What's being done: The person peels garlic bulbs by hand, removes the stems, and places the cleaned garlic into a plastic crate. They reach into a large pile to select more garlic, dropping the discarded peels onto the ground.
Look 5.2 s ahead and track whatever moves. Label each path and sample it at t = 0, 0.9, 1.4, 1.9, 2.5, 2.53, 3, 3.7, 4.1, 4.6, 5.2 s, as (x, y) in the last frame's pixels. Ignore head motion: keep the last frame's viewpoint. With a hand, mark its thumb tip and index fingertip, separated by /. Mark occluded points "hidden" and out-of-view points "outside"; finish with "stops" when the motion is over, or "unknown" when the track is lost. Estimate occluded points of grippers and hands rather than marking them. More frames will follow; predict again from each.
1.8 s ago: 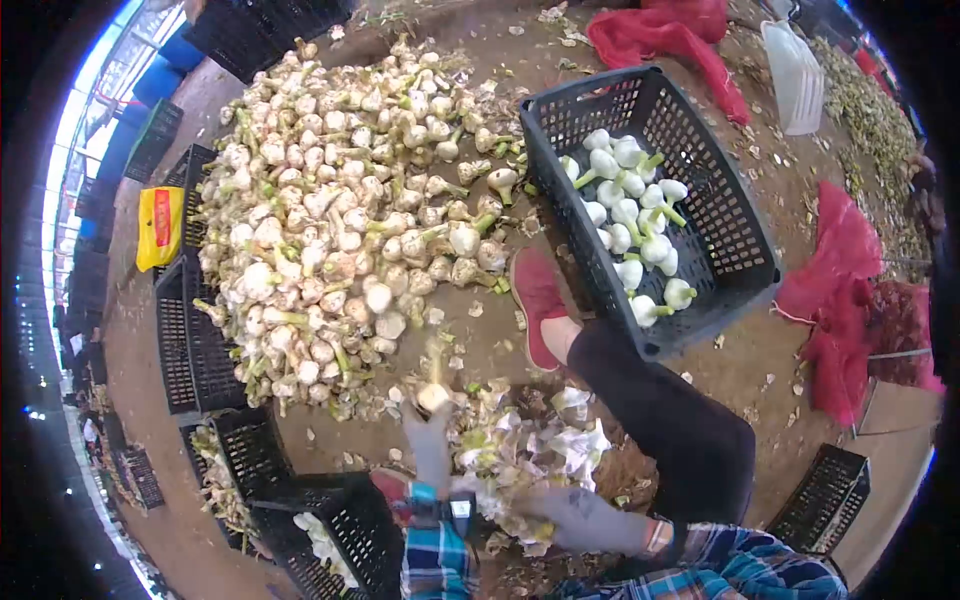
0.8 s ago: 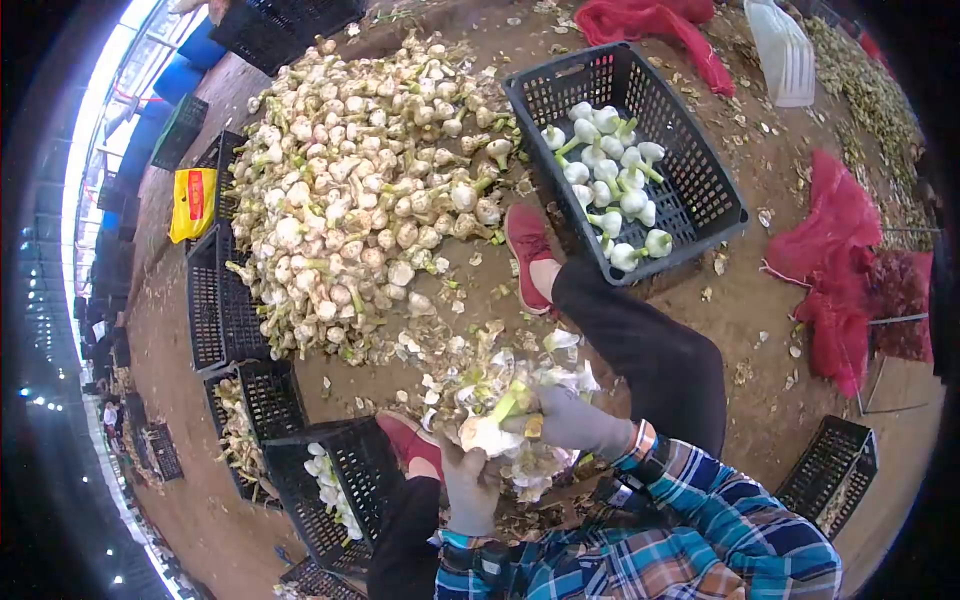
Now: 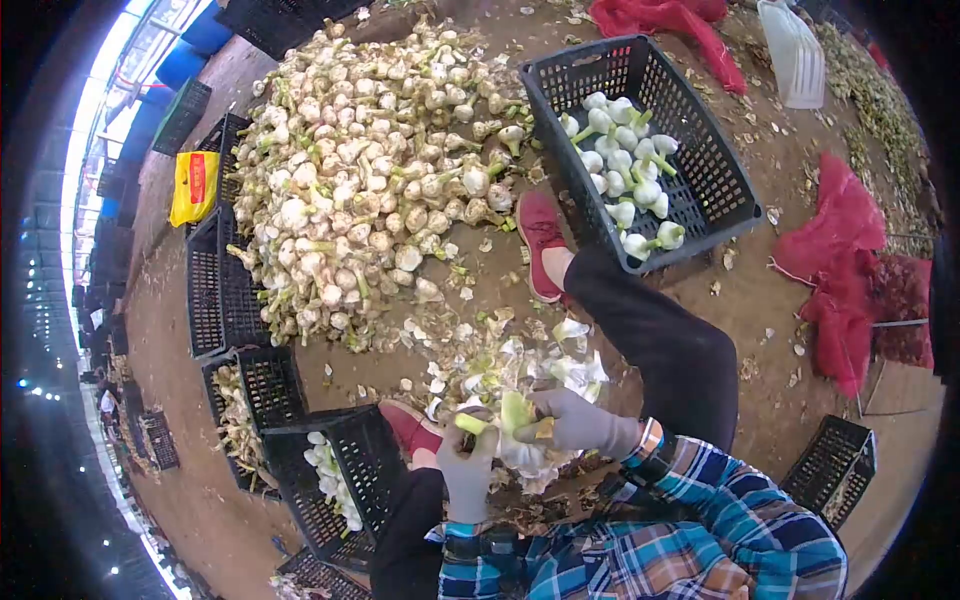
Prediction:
garlic bulb with green stem: (489, 439) (676, 192) stops
garlic bulb with green stem: hidden hidden (432, 295) (496, 413) (498, 429) (498, 429) (494, 426) (482, 438) (319, 493) hidden hidden
left hand: (487, 431)/(484, 419) (445, 304)/(433, 288) (439, 300)/(418, 285) (507, 426)/(480, 397) (519, 446)/(483, 415) (519, 447)/(483, 415) (488, 431)/(473, 409) (463, 421)/(478, 410) (326, 490)/(327, 457) (407, 300)/(386, 282) (432, 288)/(409, 273)
right hand: (518, 436)/(526, 429) (551, 456)/(528, 437) (534, 450)/(521, 434) (524, 394)/(520, 385) (519, 421)/(525, 414) (520, 422)/(524, 413) (516, 430)/(515, 413) (527, 434)/(529, 420) (555, 466)/(541, 452) (535, 446)/(523, 434) (526, 440)/(507, 416)

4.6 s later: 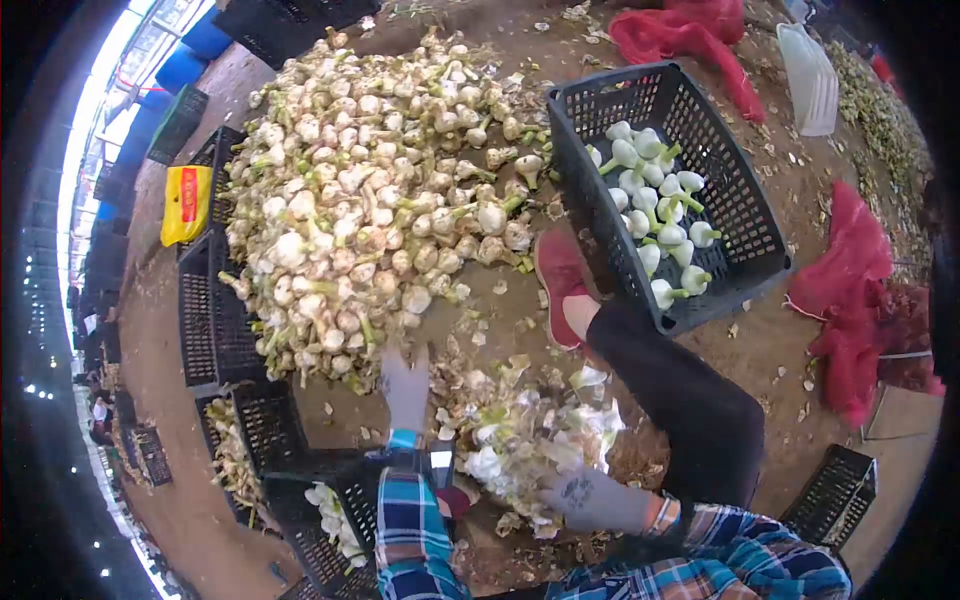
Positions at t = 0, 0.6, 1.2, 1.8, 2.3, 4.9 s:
garlic bulb with green stem: hidden (429, 331) (541, 493) (520, 496) (520, 494) hidden
left hand: (418, 354)/(395, 332) (446, 340)/(420, 321) (552, 507)/(529, 463) (528, 513)/(507, 474) (493, 491)/(517, 469) unknown
right hand: (559, 510)/(547, 499) (550, 506)/(531, 482) (555, 462)/(561, 472) (552, 491)/(556, 470) (556, 491)/(559, 475) unknown

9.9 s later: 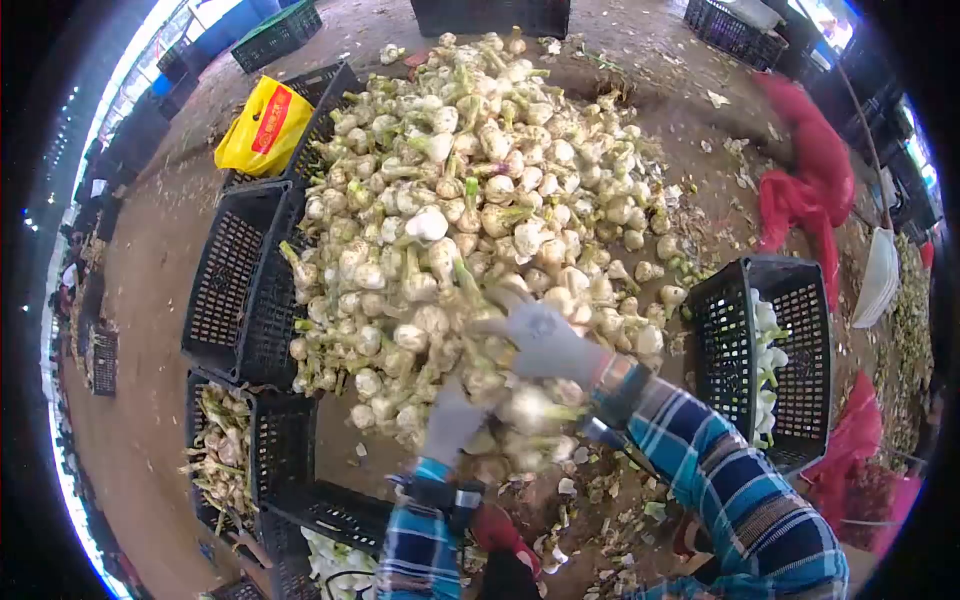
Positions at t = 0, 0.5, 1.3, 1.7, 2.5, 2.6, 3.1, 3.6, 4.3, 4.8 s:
garlic bulb with green stem: hidden hidden hidden (597, 565) (612, 567) (651, 599) outside outside outside outside
left hand: (503, 393)/(463, 369) (375, 411)/(350, 400) (532, 511)/(517, 483) (592, 568)/(584, 554) (610, 567)/(611, 558) outside/(657, 588) outside outside outside outside
right hand: (491, 356)/(480, 327) (565, 341)/(569, 307) (653, 458)/(646, 430) (697, 597)/(695, 583) outside outside outside outside outside outside

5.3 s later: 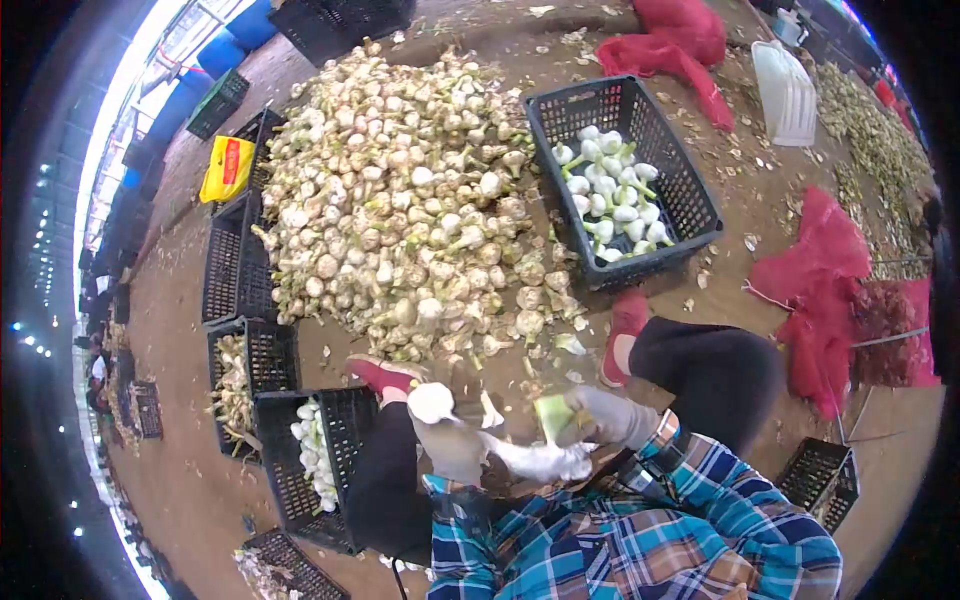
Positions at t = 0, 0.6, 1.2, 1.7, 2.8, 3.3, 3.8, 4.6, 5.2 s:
garlic bulb with green stem: (430, 402) (313, 426) hidden hidden hidden hidden hidden hidden hidden
garlic bulb with green stem: hidden hidden (431, 299) (489, 377) (505, 402) (514, 404) (513, 420) hidden hidden
left hand: (408, 396)/(436, 369) (314, 436)/(322, 409) (442, 309)/(421, 293) (500, 391)/(481, 362) (511, 413)/(499, 392) (491, 387)/(521, 381) (510, 416)/(500, 404) (384, 363)/(385, 352) (448, 271)/(420, 259)
right hand: (555, 445)/(551, 431) (557, 427)/(558, 416) (549, 425)/(537, 406) (531, 381)/(523, 381) (541, 398)/(543, 390) (540, 404)/(542, 391) (541, 412)/(541, 403) (566, 442)/(559, 432) (539, 412)/(522, 394)

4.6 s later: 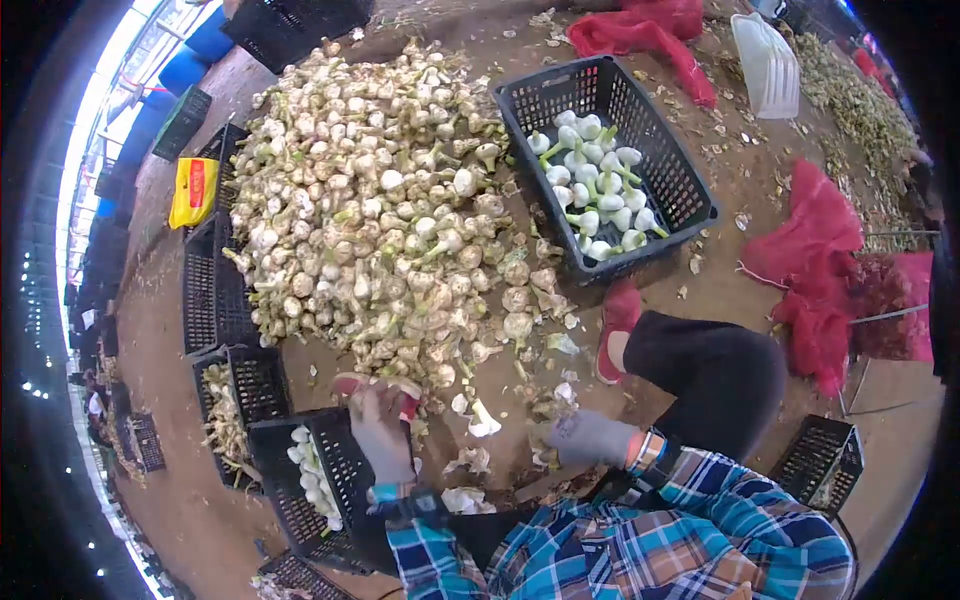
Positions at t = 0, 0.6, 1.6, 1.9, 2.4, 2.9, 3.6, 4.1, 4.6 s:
garlic bulb with green stem: hidden (419, 288) (510, 427) (505, 431) (488, 420) (493, 434) (521, 292) (637, 193) (637, 193)
garlic bulb with green stem: hidden hidden hidden hidden hidden hidden hidden (434, 290) (438, 335)
left hand: (368, 395)/(369, 381) (427, 283)/(396, 271) (536, 455)/(522, 424) (536, 452)/(515, 423) (481, 426)/(498, 408) (487, 422)/(493, 414) (459, 349)/(482, 315) (442, 302)/(440, 288) (454, 350)/(433, 317)
right hand: (567, 454)/(559, 444) (537, 429)/(517, 411) (542, 411)/(545, 421) (543, 426)/(541, 420) (536, 435)/(537, 416) (544, 441)/(535, 423) (563, 456)/(540, 440) (548, 446)/(540, 429) (521, 427)/(517, 402)

